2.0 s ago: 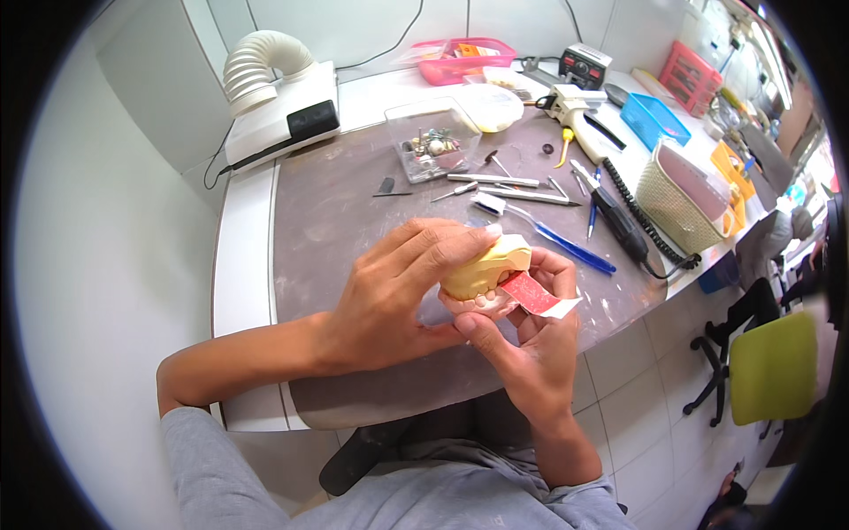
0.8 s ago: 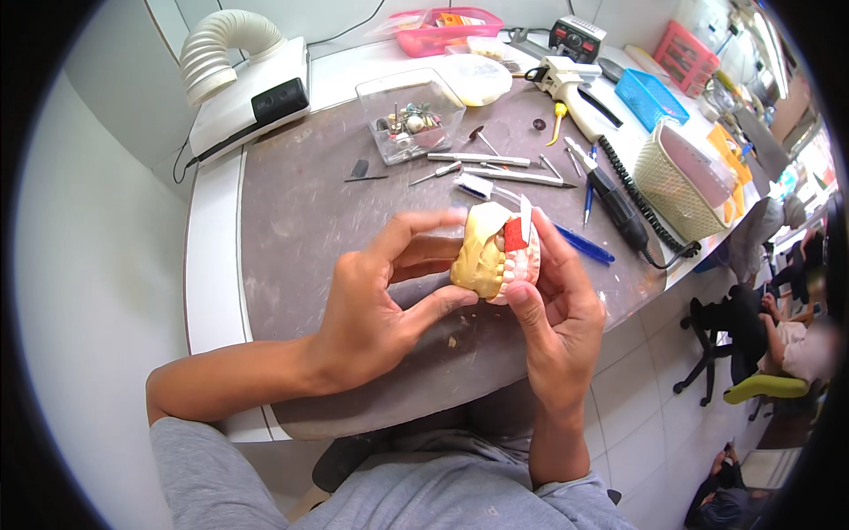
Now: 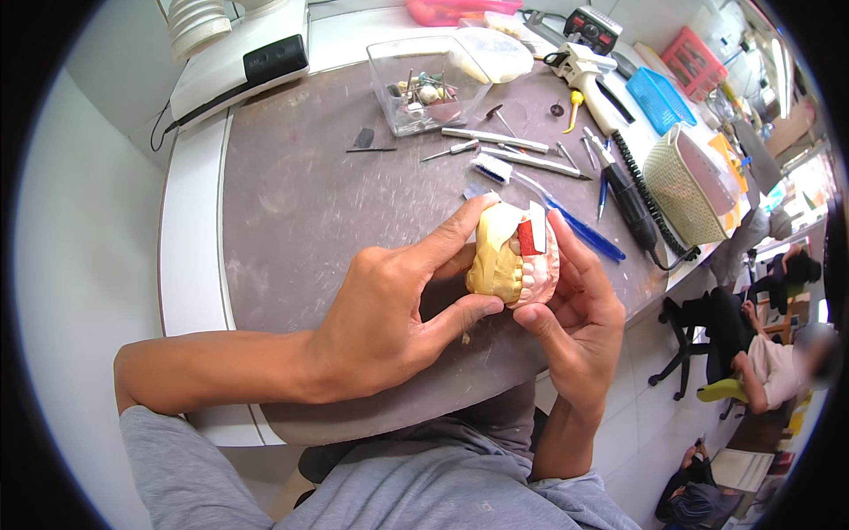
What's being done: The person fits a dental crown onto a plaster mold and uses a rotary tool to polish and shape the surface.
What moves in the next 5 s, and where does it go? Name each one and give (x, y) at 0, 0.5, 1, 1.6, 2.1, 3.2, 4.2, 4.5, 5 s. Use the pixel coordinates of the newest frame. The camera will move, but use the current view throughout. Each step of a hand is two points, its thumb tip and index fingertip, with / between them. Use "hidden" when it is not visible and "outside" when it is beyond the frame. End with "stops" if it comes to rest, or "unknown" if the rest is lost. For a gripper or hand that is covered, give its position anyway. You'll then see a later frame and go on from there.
yellow plaster dental mold: (496, 254) (498, 257) (497, 258) (500, 238) (496, 232) hidden (378, 237) (336, 224) (298, 244)
pink plaster dental mold: (540, 269) (542, 275) (542, 277) (545, 246) (542, 240) (543, 273) (575, 241) (553, 254) (553, 254)
red and blue articulating paper strip: (532, 235) (546, 241) (545, 243) (539, 183) (542, 176) (558, 228) (430, 234) (409, 242) (433, 210)
tooth-colored dental crown: hidden hidden hidden hidden hidden hidden hidden (360, 189) (318, 207)
left hand: (485, 309)/(476, 196) (479, 309)/(481, 196) (476, 310)/(478, 196) (488, 284)/(479, 195) (491, 276)/(485, 187) unknown
right hand: (513, 309)/(554, 216) (505, 316)/(555, 222) (503, 320)/(557, 224) (531, 278)/(553, 198) (521, 281)/(554, 192) (502, 314)/(557, 223) (566, 279)/(568, 207) (495, 297)/(532, 222) (474, 264)/(503, 214)

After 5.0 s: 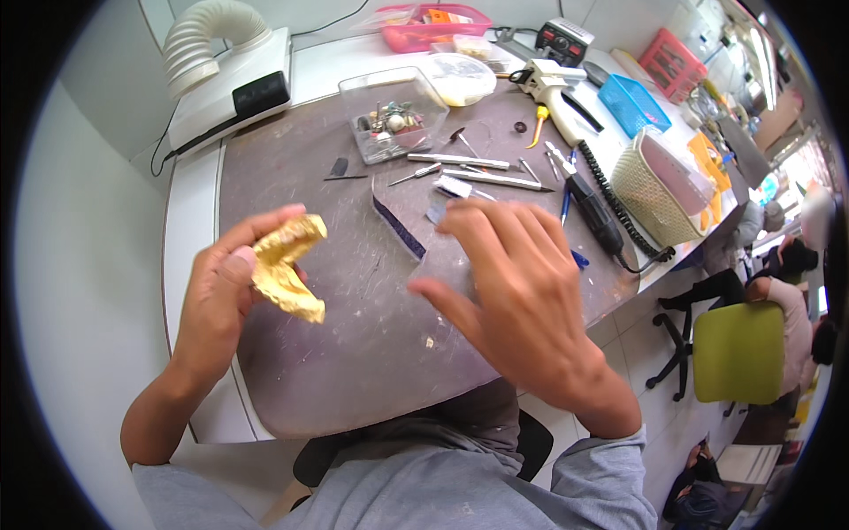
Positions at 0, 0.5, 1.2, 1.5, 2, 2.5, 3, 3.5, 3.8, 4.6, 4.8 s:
yellow plaster dental mold: (281, 262) (336, 280) stops
black and silver rotary handpiece: (589, 205) (586, 193) (653, 228) (653, 245) (647, 256) (633, 262) (625, 273) (632, 270) (600, 170) (624, 164) (639, 197)
small grinding bur: (552, 166) (552, 166) (552, 166) (552, 166) (552, 166) (552, 166) (552, 166) (552, 166) (552, 166) (565, 145) (530, 80)
tooth-colored dental crown: (299, 231) (357, 262) (368, 263) stops
left hand: (258, 249)/(302, 216) (304, 260)/(323, 234) (455, 164)/(456, 163) (464, 162)/(473, 152) (515, 141)/(518, 135) (469, 162)/(468, 158) (474, 157)/(470, 153) (496, 118)/(502, 113) (484, 136)/(483, 124) (593, 144)/(588, 141) (567, 70)/(573, 81)
right hand: (433, 277)/(453, 232) (583, 203)/(595, 181) (661, 244)/(655, 221) (635, 255)/(650, 228) (631, 268)/(646, 239) (618, 278)/(630, 244) (611, 284)/(619, 254) (611, 276)/(623, 249) (585, 181)/(604, 182) (580, 171)/(595, 162) (599, 222)/(624, 176)

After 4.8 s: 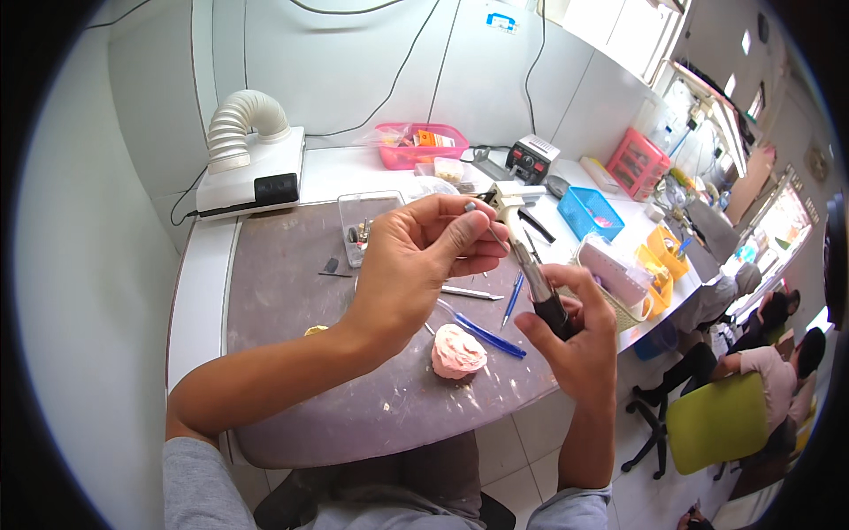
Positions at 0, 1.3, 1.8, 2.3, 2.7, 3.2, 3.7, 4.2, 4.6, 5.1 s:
black and silver rotary handpiece: (545, 295) (545, 340) (481, 403) (479, 404) (473, 402) (454, 420) (504, 515) (530, 485) (495, 421) (478, 405)
small grinding bur: (474, 209) (476, 272) (417, 371) (413, 375) (415, 375) (365, 401) outside (441, 452) (438, 346) (434, 322)
left hand: (481, 212)/(492, 216) (482, 280)/(498, 276) (399, 396)/(413, 372) (396, 389)/(411, 374) (397, 395)/(393, 357) (519, 444)/(521, 407) (546, 467)/(575, 445) outside outside (351, 513)/(343, 495)
right hand: (513, 316)/(536, 280) (521, 358)/(538, 306) (472, 424)/(463, 380) (471, 423)/(457, 378) (468, 421)/(453, 376) (443, 453)/(437, 392) outside/(502, 512) (511, 525)/(472, 502) (440, 413)/(441, 391) (421, 380)/(430, 370)

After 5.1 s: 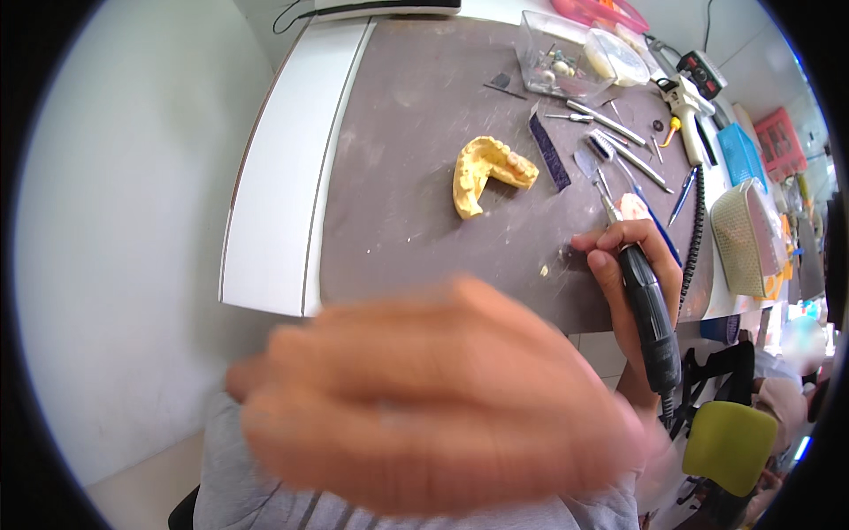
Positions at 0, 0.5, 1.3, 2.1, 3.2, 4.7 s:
black and silver rotary handpiece: (645, 305) (624, 314) (631, 315) (645, 299) (653, 349) (611, 347)
small grinding bur: (598, 189) (596, 194) (599, 196) (623, 159) (626, 234) (579, 240)
tooth-colored dental crown: (520, 167) (520, 167) (509, 164) (576, 246) (565, 223) (562, 231)
left hand: (537, 446)/(565, 424) (495, 164)/(515, 142) (486, 168)/(505, 156) (563, 226)/(567, 207) (556, 216)/(563, 208) (554, 244)/(551, 220)
right hand: (591, 251)/(604, 242) (575, 258)/(592, 251) (582, 262)/(597, 256) (576, 254)/(622, 238) (620, 280)/(643, 267) (561, 279)/(606, 273)

